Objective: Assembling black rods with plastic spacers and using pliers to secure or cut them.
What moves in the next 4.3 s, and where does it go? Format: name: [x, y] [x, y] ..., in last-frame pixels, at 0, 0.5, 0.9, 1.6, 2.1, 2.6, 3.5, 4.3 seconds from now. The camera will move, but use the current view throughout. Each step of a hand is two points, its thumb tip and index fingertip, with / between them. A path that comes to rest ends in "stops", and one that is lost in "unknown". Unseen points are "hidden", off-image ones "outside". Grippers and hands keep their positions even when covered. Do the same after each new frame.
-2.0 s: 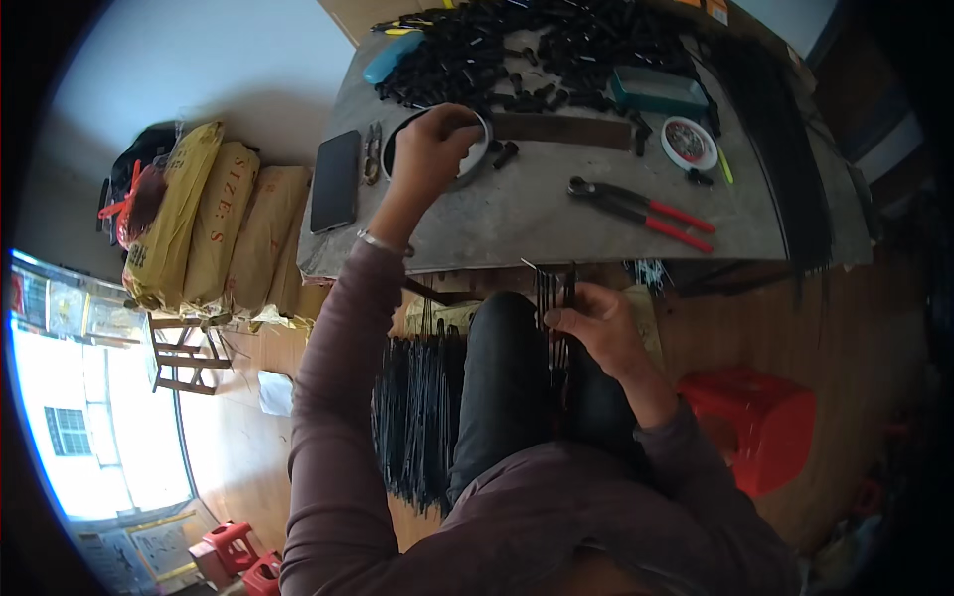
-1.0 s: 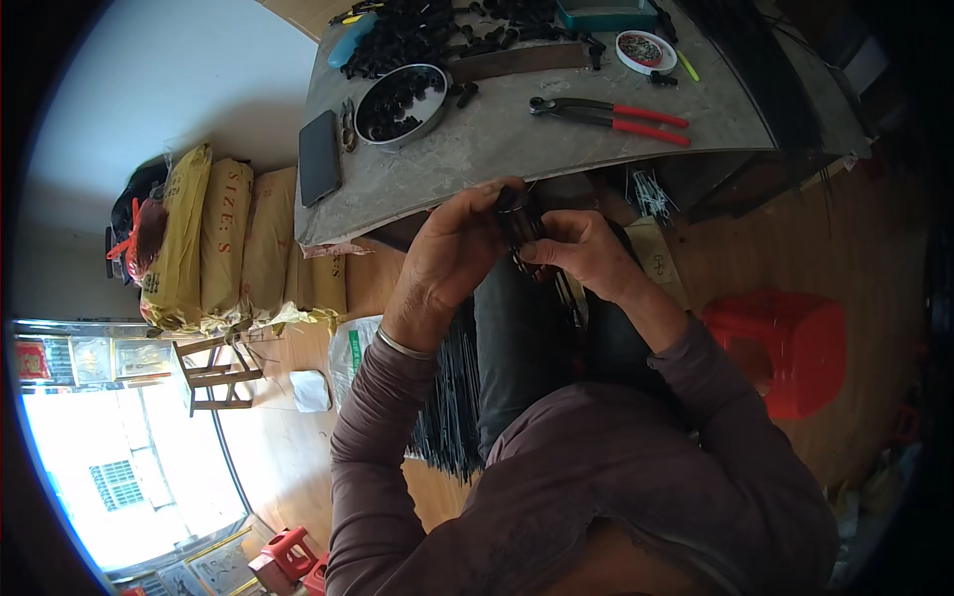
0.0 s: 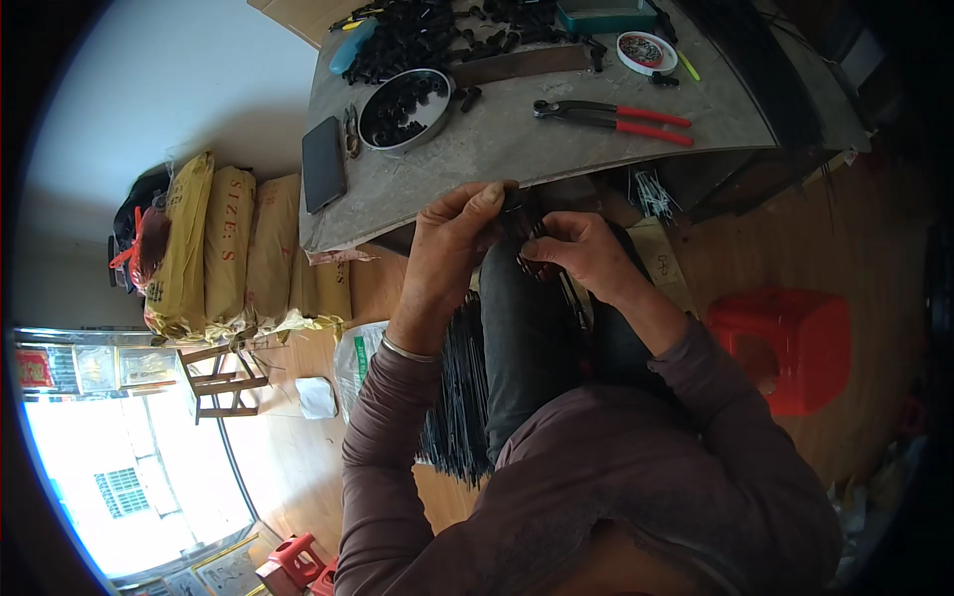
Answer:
wired bundle of black rods: [552, 271] [559, 273] [560, 271] [572, 309] [554, 264] [542, 259] [555, 300] [524, 314]
black plastic spacer hub: [511, 197] [519, 200] [515, 200] [563, 288] [528, 189] [513, 204] [515, 247] [480, 271]
left hand: [491, 192]/[509, 189] [518, 213]/[514, 186] [515, 210]/[513, 186] [544, 287]/[569, 258] [537, 196]/[523, 171] [535, 212]/[527, 191] [552, 260]/[547, 241] [425, 254]/[493, 264]
right hand: [525, 251]/[528, 250] [532, 247]/[533, 248] [535, 240]/[538, 249] [565, 315]/[557, 302] [540, 235]/[548, 239] [561, 233]/[563, 232] [551, 271]/[560, 281] [516, 259]/[527, 256]

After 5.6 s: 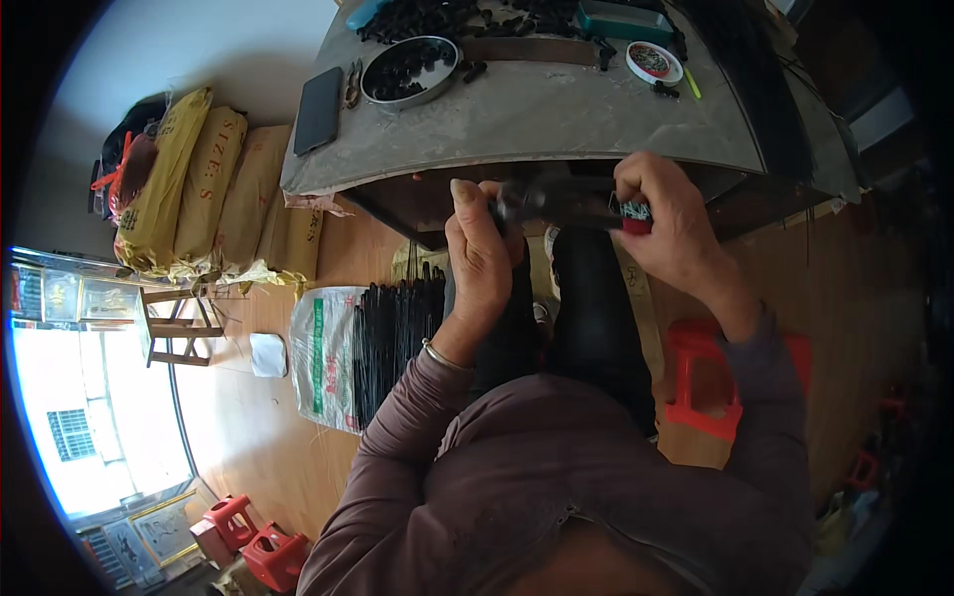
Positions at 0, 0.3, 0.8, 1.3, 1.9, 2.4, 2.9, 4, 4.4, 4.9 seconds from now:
red-handled pliers: [599, 212] [602, 203] [594, 207] [586, 256] [583, 286] [574, 272] [587, 280] [627, 142] [644, 54] [645, 31]
wired bundle of black rods: [522, 276] [522, 282] [510, 277] [508, 278] [497, 287] [487, 291] [492, 294] [494, 282] [518, 284] [516, 276]
black plastic spacer hub: [498, 210] [496, 214] [487, 210] [488, 212] [479, 226] [470, 230] [480, 238] stops
left hand: [456, 181]/[526, 210] [449, 186]/[519, 209] [449, 179]/[510, 208] [440, 179]/[511, 204] [443, 190]/[517, 228] [426, 200]/[501, 228] [438, 197]/[515, 238] [450, 202]/[515, 251] [454, 198]/[518, 247] [458, 190]/[519, 239]
right hand: [619, 217]/[631, 189] [639, 213]/[635, 192] [619, 219]/[616, 203] [603, 285]/[604, 261] [597, 342]/[587, 319] [588, 306]/[573, 277] [572, 300]/[584, 313] [625, 166]/[628, 155] [653, 68]/[659, 66] [653, 47]/[657, 41]

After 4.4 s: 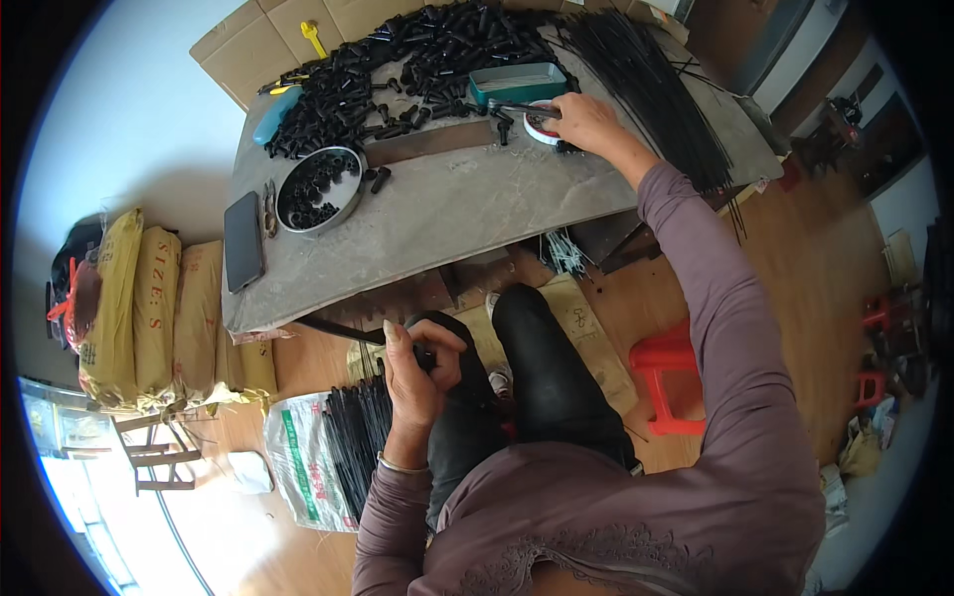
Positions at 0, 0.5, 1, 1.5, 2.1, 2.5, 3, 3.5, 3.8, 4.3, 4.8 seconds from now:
red-handled pliers: [540, 110] [537, 85] [503, 201] [431, 329] [433, 312] [415, 310] [423, 340] [420, 345] [425, 341] [426, 345] [455, 281]
wired bundle of black rods: [465, 387] [461, 381] [443, 391] [438, 424] [444, 417] [447, 413] [447, 424] stops
black plastic spacer hub: [425, 358] [425, 350] [406, 355] [392, 371] [406, 371] [403, 371] stops
left hand: [385, 323]/[456, 351] [387, 314]/[455, 343] [365, 352]/[439, 337] [342, 371]/[402, 331] [364, 373]/[404, 335] [377, 380]/[400, 327] [352, 369]/[401, 321] [354, 367]/[409, 321] [354, 364]/[408, 319] [359, 366]/[413, 321] [350, 362]/[416, 339]
right hand: [551, 123]/[556, 118] [547, 100]/[551, 92] [480, 210]/[474, 210] [407, 335]/[409, 346] [406, 321]/[415, 340] [397, 319]/[414, 309] [400, 350]/[416, 372] [397, 357]/[406, 371] [402, 355]/[411, 369] [403, 355]/[413, 370] [430, 300]/[438, 308]

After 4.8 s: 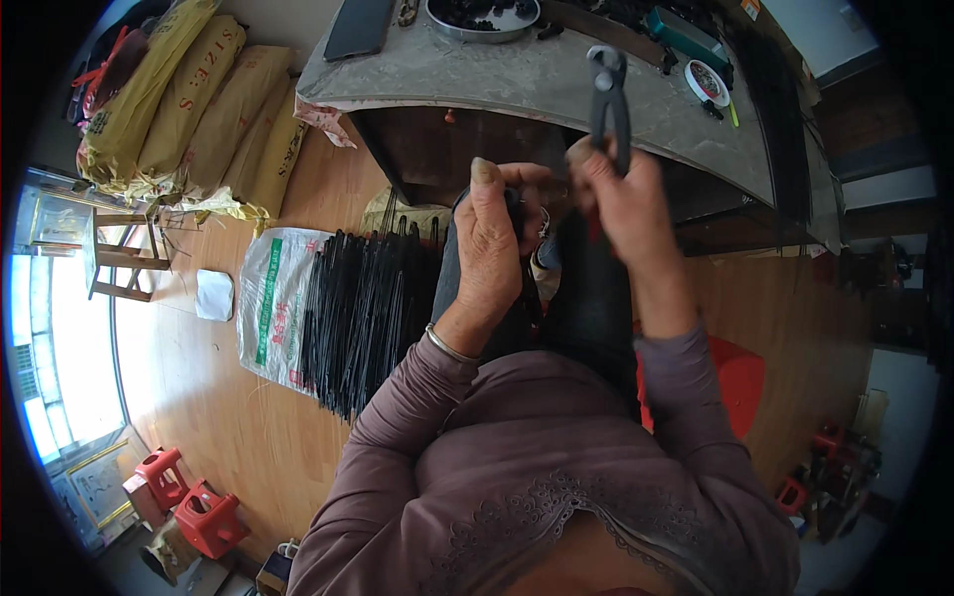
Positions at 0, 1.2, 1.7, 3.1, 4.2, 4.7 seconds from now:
red-handled pliers: [610, 146] [638, 260] [645, 259] [651, 263] [654, 106] [625, 148]
wired bundle of black rods: [529, 283] [549, 258] [550, 261] [555, 267] [537, 231] [527, 231]
black plastic spacer hub: [511, 198] [540, 178] [542, 180] [557, 189] [511, 174] [498, 172]
left hand: [470, 161]/[543, 179] [508, 127]/[568, 191] [512, 128]/[569, 190] [534, 134]/[575, 200] [478, 129]/[543, 171] [464, 127]/[529, 165]
right hand: [577, 149]/[573, 163] [630, 279]/[604, 279] [639, 278]/[610, 277] [637, 278]/[618, 286] [649, 111]/[644, 74] [616, 143]/[612, 116]

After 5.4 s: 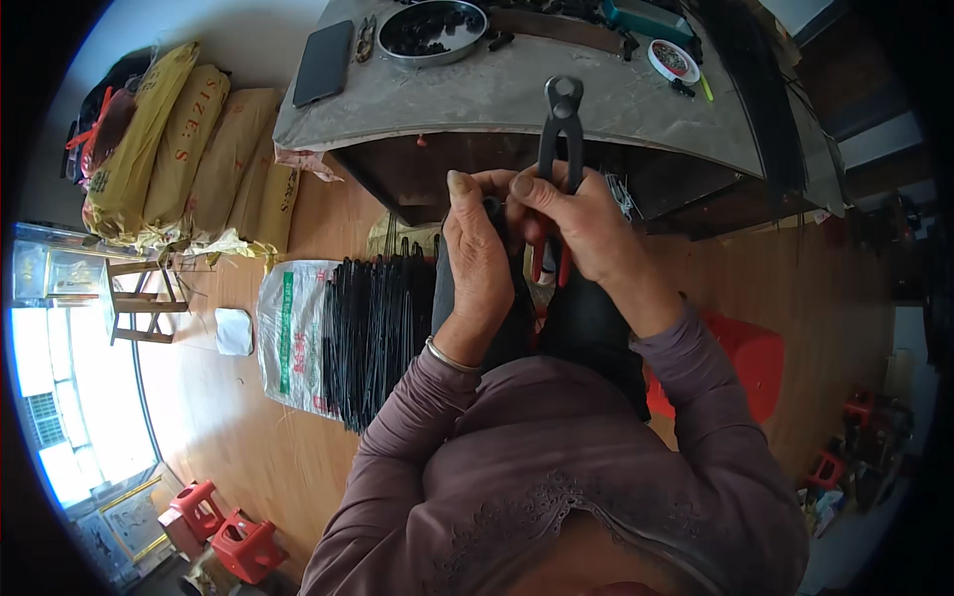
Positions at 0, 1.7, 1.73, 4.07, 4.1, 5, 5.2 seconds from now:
red-handled pliers: [558, 179] [574, 277] [573, 275] [598, 87] stops
wired bundle of black rods: [522, 283] [481, 284] [481, 284] [391, 308] [392, 299] hidden hidden
black plastic spacer hub: [493, 209] [451, 211] [455, 211] hidden hidden hidden hidden
left hand: [450, 173]/[517, 184] [399, 181]/[485, 205] [403, 180]/[489, 207] [397, 263]/[372, 252] [402, 258]/[377, 245] [515, 82]/[512, 45] [513, 83]/[507, 49]
right hand: [518, 179]/[515, 196] [551, 290]/[522, 271] [551, 289]/[523, 273] [637, 71]/[641, 53] [666, 67]/[672, 53] [743, 81]/[751, 79] [750, 83]/[761, 79]

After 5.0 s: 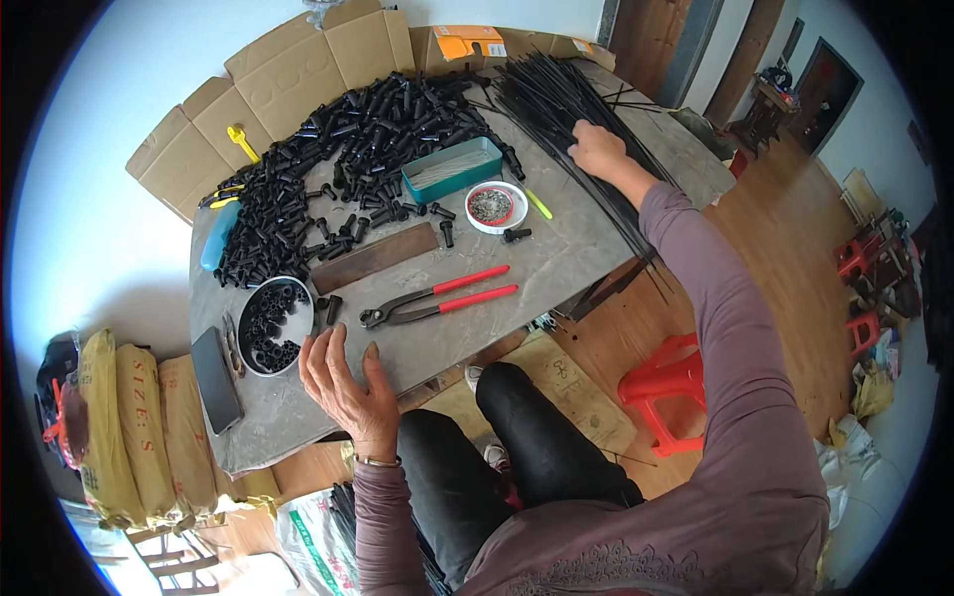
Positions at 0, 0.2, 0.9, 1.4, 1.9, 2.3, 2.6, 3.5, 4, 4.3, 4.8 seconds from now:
red-handled pliers: [437, 299] [437, 299] [437, 299] [437, 299] [437, 299] [437, 299] [437, 299] [437, 299] [435, 301] [434, 301] [578, 301]
bunch of loose black rods: hidden hidden [592, 153] [587, 140] [592, 85] [368, 200] [290, 129] [352, 268] [379, 287] [319, 260] [343, 316]
left hand: [364, 353]/[338, 329] [363, 354]/[337, 332] [354, 356]/[336, 338] [356, 356]/[337, 333] [362, 350]/[348, 331] [365, 152]/[437, 176] outside/[322, 18] [302, 167]/[342, 186] [304, 184]/[336, 159] [307, 207]/[333, 185] [368, 311]/[409, 278]
right hand: [573, 147]/[580, 135] [581, 143]/[588, 128] [573, 134]/[582, 134] [576, 126]/[575, 130] [564, 46]/[571, 60] [436, 312]/[450, 321] [318, 241]/[345, 269] [375, 330]/[376, 355] [395, 300]/[390, 338] [435, 303]/[434, 280] [411, 290]/[386, 239]

